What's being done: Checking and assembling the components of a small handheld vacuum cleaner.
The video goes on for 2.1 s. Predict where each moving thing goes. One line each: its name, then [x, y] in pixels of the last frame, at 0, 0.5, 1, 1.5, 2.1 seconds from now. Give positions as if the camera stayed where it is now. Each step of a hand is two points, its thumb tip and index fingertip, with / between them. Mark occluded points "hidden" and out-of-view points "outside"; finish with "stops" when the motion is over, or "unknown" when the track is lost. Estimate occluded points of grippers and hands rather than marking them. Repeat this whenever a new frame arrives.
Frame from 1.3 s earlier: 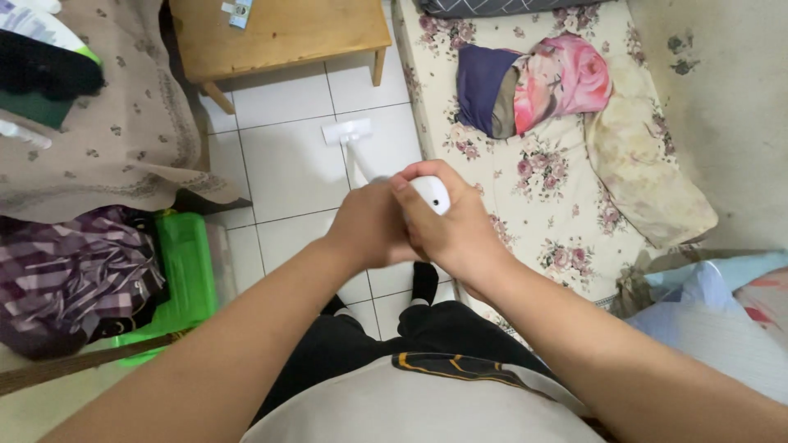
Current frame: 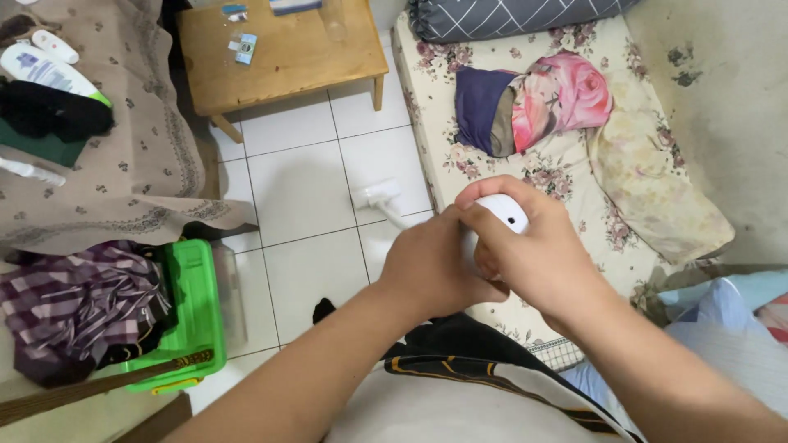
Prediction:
white stick vacuum cleaner: [474, 231] [470, 228] [454, 210] [474, 222] [496, 244]
left hand: [498, 298]/[475, 222] [505, 283]/[470, 195] [483, 270]/[462, 201] [482, 268]/[460, 206] [486, 273]/[476, 215]
right hand: [461, 209]/[457, 207] [481, 182]/[478, 189] [478, 181]/[471, 187] [496, 177]/[486, 189] [520, 183]/[498, 205]

